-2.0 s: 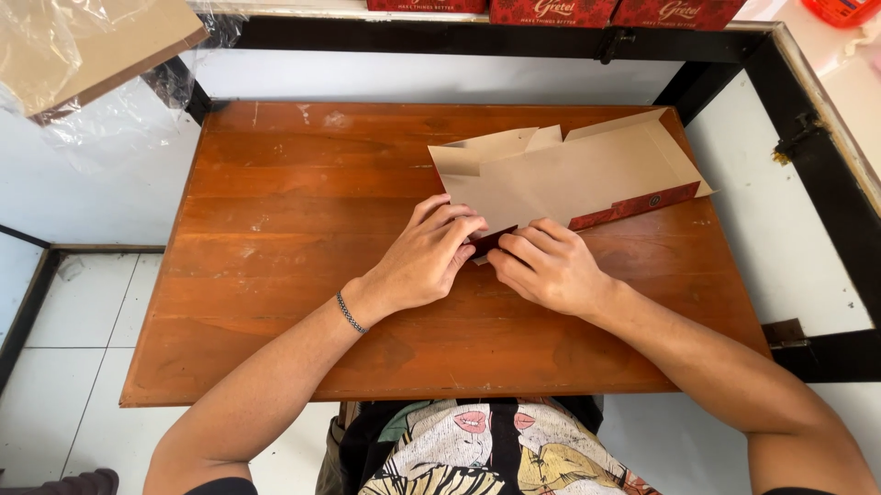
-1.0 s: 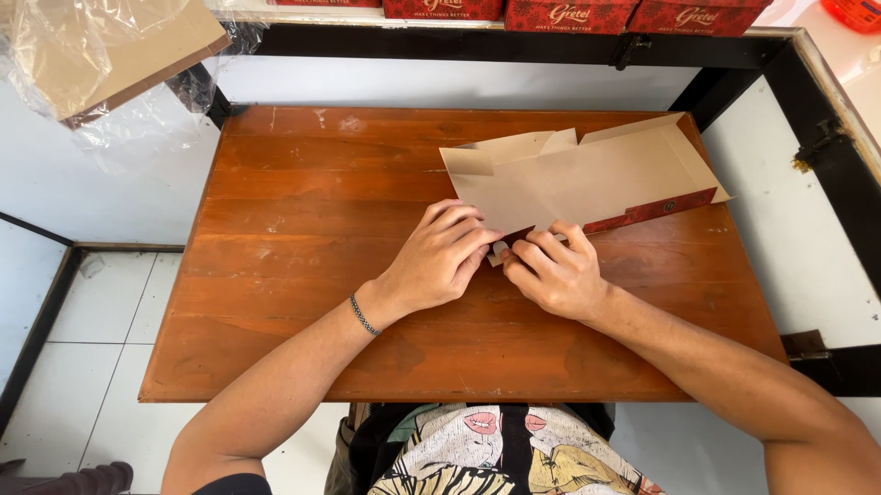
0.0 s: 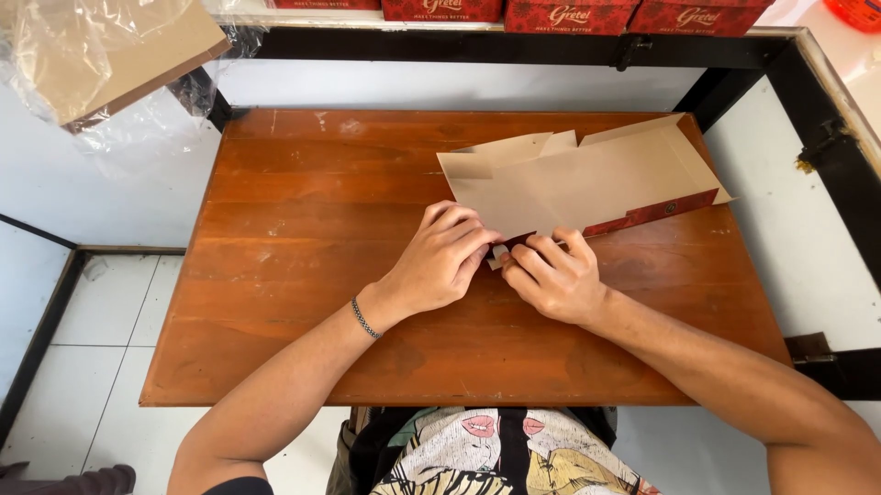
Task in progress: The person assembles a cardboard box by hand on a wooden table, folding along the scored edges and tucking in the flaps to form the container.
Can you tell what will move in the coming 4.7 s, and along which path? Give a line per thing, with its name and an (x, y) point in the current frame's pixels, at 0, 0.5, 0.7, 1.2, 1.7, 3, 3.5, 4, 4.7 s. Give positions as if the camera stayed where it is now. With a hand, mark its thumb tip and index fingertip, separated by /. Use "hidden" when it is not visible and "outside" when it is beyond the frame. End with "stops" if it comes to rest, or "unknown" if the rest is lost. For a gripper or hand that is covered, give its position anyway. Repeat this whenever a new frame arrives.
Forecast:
red and tan cardboard box blank: (581, 184) (584, 183) (584, 183) (592, 183) (596, 182) (591, 185) (590, 188) (623, 246) (590, 316)
left hand: (485, 243)/(497, 241) (490, 245)/(504, 237) (491, 246)/(505, 238) (488, 244)/(501, 239) (491, 252)/(502, 238) (494, 250)/(491, 245) (493, 253)/(492, 250) (492, 257)/(488, 261) (460, 233)/(460, 257)
right hand: (507, 260)/(515, 266) (504, 260)/(515, 269) (507, 261)/(518, 269) (509, 257)/(512, 257) (512, 255)/(513, 256) (506, 247)/(507, 247) (508, 250)/(517, 261) (509, 262)/(505, 262) (465, 235)/(465, 249)

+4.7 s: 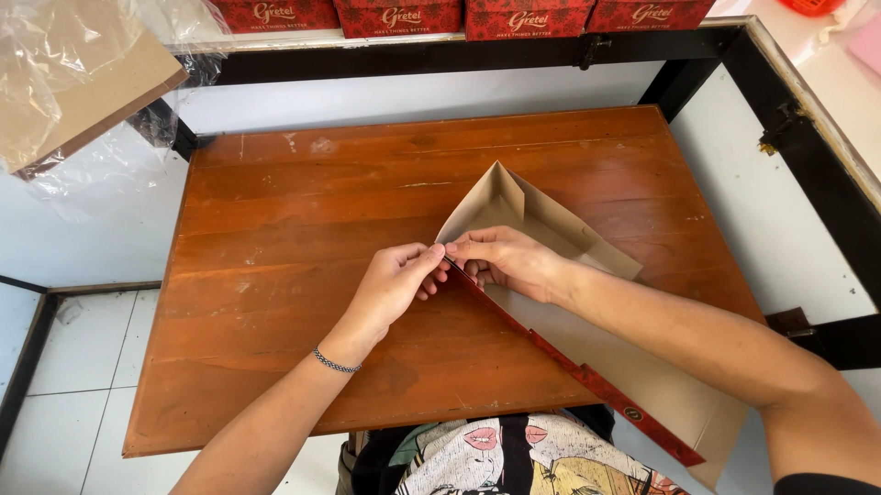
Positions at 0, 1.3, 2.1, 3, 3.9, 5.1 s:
red and tan cardboard box blank: (578, 319) (581, 315) (534, 196) (475, 228) (364, 276) (382, 263)
left hand: (441, 248)/(444, 271) (448, 260)/(436, 262) (412, 232)/(413, 212) (514, 339)/(498, 340) (479, 282)/(478, 276) (482, 273)/(484, 271)
right hand: (446, 249)/(448, 262) (483, 266)/(483, 269) (518, 236)/(517, 235) (527, 337)/(520, 334) (500, 275)/(494, 263) (506, 263)/(505, 261)

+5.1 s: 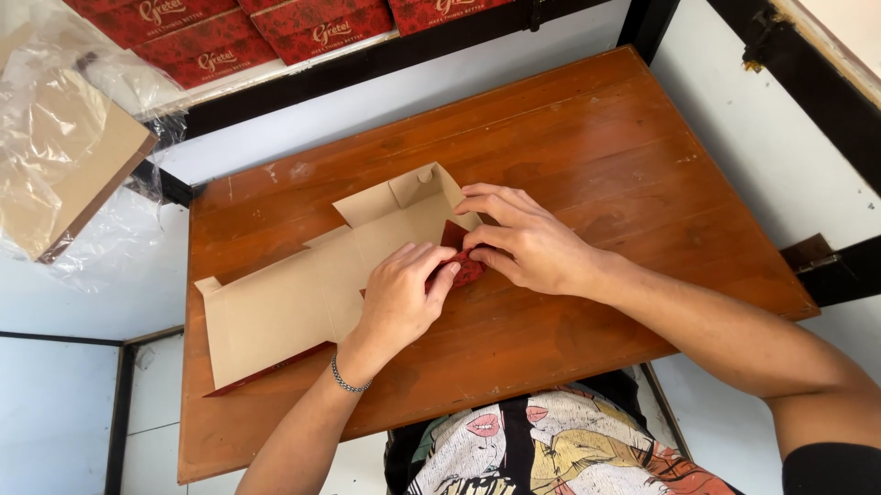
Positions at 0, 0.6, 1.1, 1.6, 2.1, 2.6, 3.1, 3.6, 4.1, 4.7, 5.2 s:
red and tan cardboard box blank: (351, 275) (353, 274) (341, 275) (351, 287) (374, 285) (446, 235) (578, 147) (538, 198) (513, 201) (543, 211) (552, 222)
left hand: (453, 265)/(457, 262) (457, 266)/(451, 259) (456, 261)/(453, 256) (448, 276)/(457, 256) (457, 210)/(494, 182) (467, 78)/(483, 57) (420, 97)/(419, 15) (384, 188)/(381, 180) (383, 205)/(378, 201) (389, 215)/(387, 216) (405, 235)/(393, 241)
right hand: (473, 251)/(472, 249) (463, 255)/(463, 252) (464, 254)/(465, 250) (471, 214)/(485, 207) (494, 244)/(547, 251) (546, 110)/(546, 116) outside (381, 179)/(384, 179) (382, 187)/(403, 193) (399, 197)/(419, 199) (407, 219)/(420, 220)

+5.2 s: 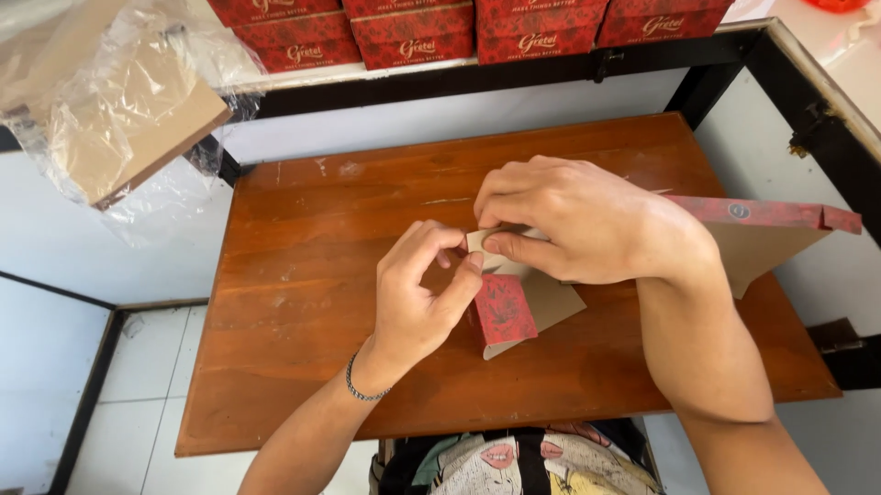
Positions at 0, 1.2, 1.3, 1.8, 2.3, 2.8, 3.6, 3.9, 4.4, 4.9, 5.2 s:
red and tan cardboard box blank: (626, 268) (622, 270) (622, 271) (616, 278) (612, 273) stops
left hand: (477, 255)/(466, 259) (465, 255)/(459, 257) (459, 251)/(457, 248) (453, 248)/(448, 247) (456, 251)/(452, 251) (457, 245)/(455, 245) (457, 243)/(453, 247) (454, 246)/(453, 251) (452, 241)/(453, 243) (462, 245)/(464, 246) (453, 238)/(453, 239)
right hand: (489, 241)/(494, 244) (484, 251)/(483, 244) (479, 252)/(480, 244) (473, 241)/(472, 238) (475, 243)/(474, 240) (476, 240)/(477, 236) (471, 235)/(476, 236) (468, 238)/(471, 239) (468, 236)/(473, 241) (472, 242)/(486, 249) (471, 230)/(474, 237)

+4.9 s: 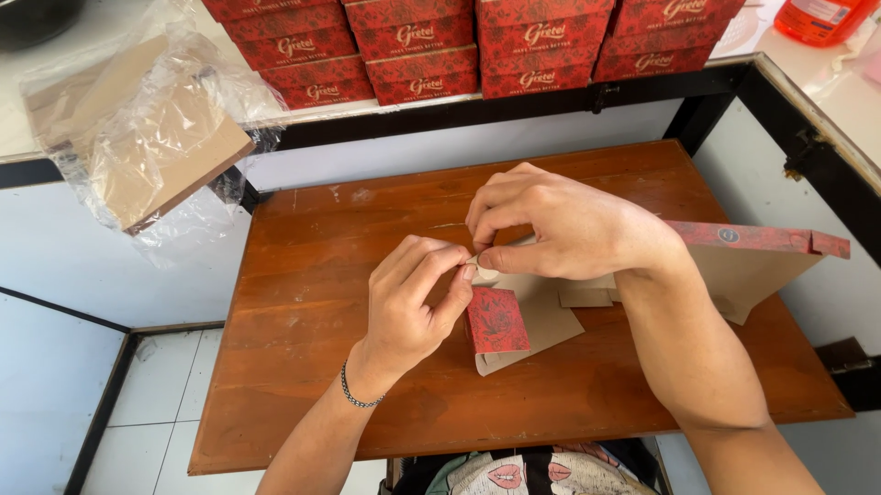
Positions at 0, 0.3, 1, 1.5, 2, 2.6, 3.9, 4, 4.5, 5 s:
red and tan cardboard box blank: (608, 286) (609, 286) (612, 283) (609, 283) (613, 284) (631, 253) (605, 246) (606, 245) (600, 249) (610, 255)
left hand: (470, 262)/(473, 262) (462, 255)/(462, 257) (469, 258)/(471, 259) (466, 256)/(463, 256) (467, 256)/(465, 257) (432, 238)/(440, 214) (440, 240)/(450, 262) (439, 240)/(451, 258) (439, 239)/(447, 250) (438, 241)/(444, 245)
right hand: (480, 259)/(493, 265) (479, 247)/(482, 254) (480, 255)/(490, 257) (482, 258)/(484, 254) (481, 263)/(486, 259) (486, 142)/(498, 157) (454, 201)/(460, 215) (445, 207)/(455, 216) (433, 203)/(440, 212) (440, 216)/(448, 219)

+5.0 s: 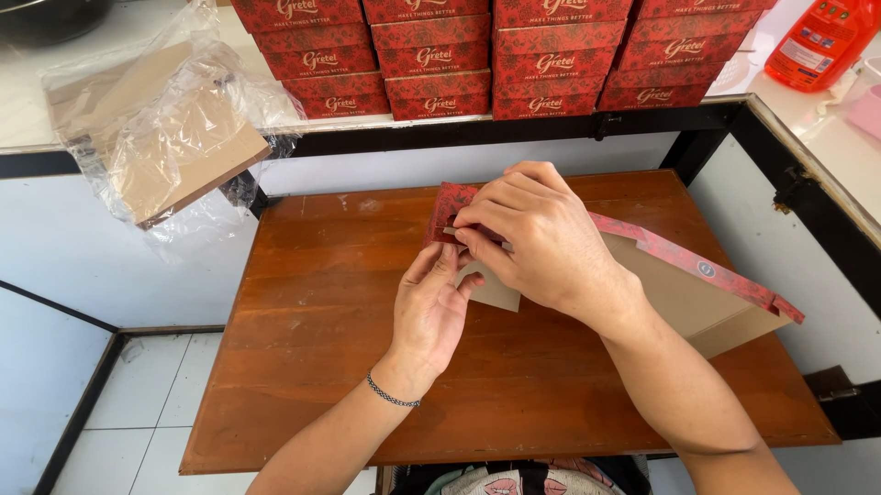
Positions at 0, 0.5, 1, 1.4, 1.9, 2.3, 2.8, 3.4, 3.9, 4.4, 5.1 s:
red and tan cardboard box blank: (617, 268) (614, 270) (616, 273) (622, 275) (603, 278) (593, 277) (592, 275) (582, 289) (586, 315) (588, 316) (552, 295)
left hand: (451, 248)/(456, 253) (458, 252)/(459, 258) (458, 250)/(456, 256) (455, 248)/(451, 257) (455, 243)/(455, 248) (452, 239)/(454, 244) (451, 234)/(451, 237) (492, 299)/(496, 283) (441, 254)/(445, 245) (448, 267)/(450, 259) (422, 258)/(420, 253)
right hand: (458, 223)/(465, 226) (468, 226)/(472, 243) (466, 231)/(482, 245) (464, 231)/(479, 247) (466, 231)/(476, 243) (466, 230)/(472, 238) (465, 239)/(471, 231) (472, 207)/(484, 216) (461, 243)/(465, 250) (464, 256)/(464, 257) (505, 210)/(508, 195)

